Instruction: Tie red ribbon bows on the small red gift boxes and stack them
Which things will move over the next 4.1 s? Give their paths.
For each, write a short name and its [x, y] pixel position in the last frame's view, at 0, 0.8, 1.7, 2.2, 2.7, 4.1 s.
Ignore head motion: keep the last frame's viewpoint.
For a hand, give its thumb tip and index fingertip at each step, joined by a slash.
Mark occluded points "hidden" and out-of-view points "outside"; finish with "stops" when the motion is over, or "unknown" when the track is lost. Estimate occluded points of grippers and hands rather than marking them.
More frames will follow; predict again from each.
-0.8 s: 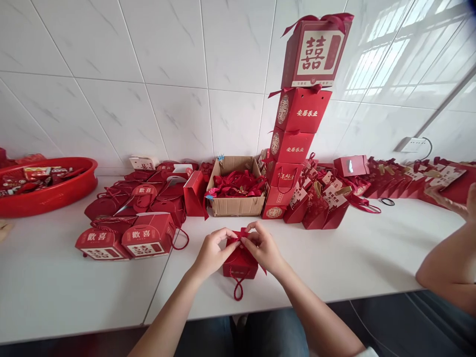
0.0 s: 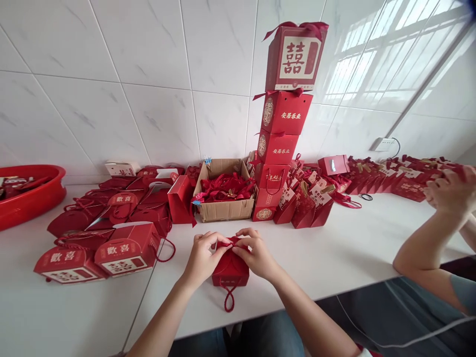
small red gift box with cord handles: [231, 268] [234, 266] [238, 277] stops
red satin ribbon: [231, 244] [232, 244] [237, 263] [231, 265] stops
left hand: [226, 243]/[229, 245] [232, 253]/[232, 253] [229, 257]/[235, 260] [227, 257]/[234, 253] [220, 258]/[225, 258] [234, 255]/[230, 259]
right hand: [234, 247]/[231, 251] [235, 247]/[235, 257] [248, 251]/[247, 241] [244, 256]/[233, 258] [249, 258]/[228, 264] [247, 256]/[238, 252]

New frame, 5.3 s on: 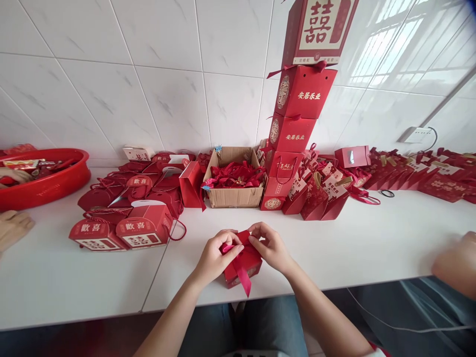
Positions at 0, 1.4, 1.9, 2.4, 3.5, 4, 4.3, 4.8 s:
red satin ribbon: [236, 256] [245, 252] [244, 252] [244, 250] [243, 256] [235, 259] [232, 261] [236, 263]
left hand: [241, 245]/[227, 252] [244, 250]/[227, 255] [244, 252]/[239, 253] [244, 249]/[234, 253] [246, 253]/[238, 252] [241, 240]/[232, 249] stops
right hand: [250, 237]/[249, 235] [259, 236]/[263, 231] [238, 279]/[231, 275] [241, 283]/[231, 288] [254, 236]/[256, 243] [251, 245]/[249, 245] [238, 252]/[238, 253] [242, 259]/[243, 260]

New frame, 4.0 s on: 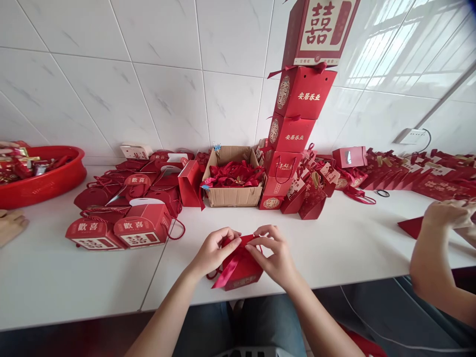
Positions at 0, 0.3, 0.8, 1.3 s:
left hand: [240, 239]/[231, 247] [240, 238]/[229, 248] [240, 239]/[228, 247] [243, 247]/[237, 239]
right hand: [250, 244]/[248, 244] [238, 250]/[238, 252] [241, 258]/[243, 258] [256, 242]/[256, 241]

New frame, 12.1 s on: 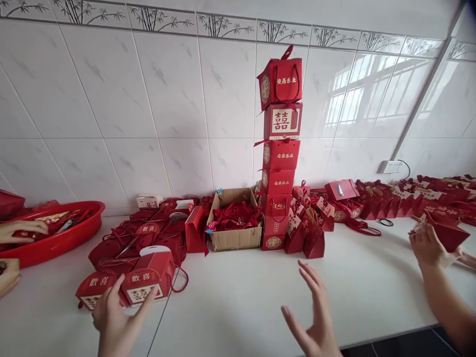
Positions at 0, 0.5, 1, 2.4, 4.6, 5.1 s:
small red gift box with rounded flaps: [149, 278] [154, 273] [216, 296] [249, 292] stops
red satin ribbon: hidden hidden hidden hidden [282, 338] [302, 331]
left hand: [155, 282]/[125, 273] [165, 269]/[129, 262] [215, 309]/[189, 278] [240, 286]/[241, 261] unknown
right hand: [300, 291]/[307, 263] [324, 304]/[318, 292] [273, 304]/[276, 274] [260, 288]/[262, 264] [395, 228]/[388, 231] [325, 263]/[325, 254]

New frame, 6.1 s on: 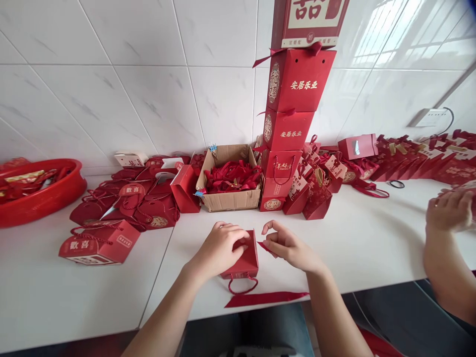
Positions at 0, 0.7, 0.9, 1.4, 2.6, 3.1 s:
red satin ribbon: [281, 297] [280, 298] [282, 297] [278, 301] [249, 241] [263, 248]
left hand: [241, 243]/[250, 246] [244, 243]/[252, 246] [245, 243]/[253, 245] [244, 243]/[251, 243] [242, 242]/[247, 249] [237, 233]/[236, 243]
right hand: [263, 241]/[265, 237] [259, 241]/[259, 237] [259, 241]/[260, 238] [257, 245]/[256, 240] [247, 241]/[251, 243] [276, 239]/[272, 242]

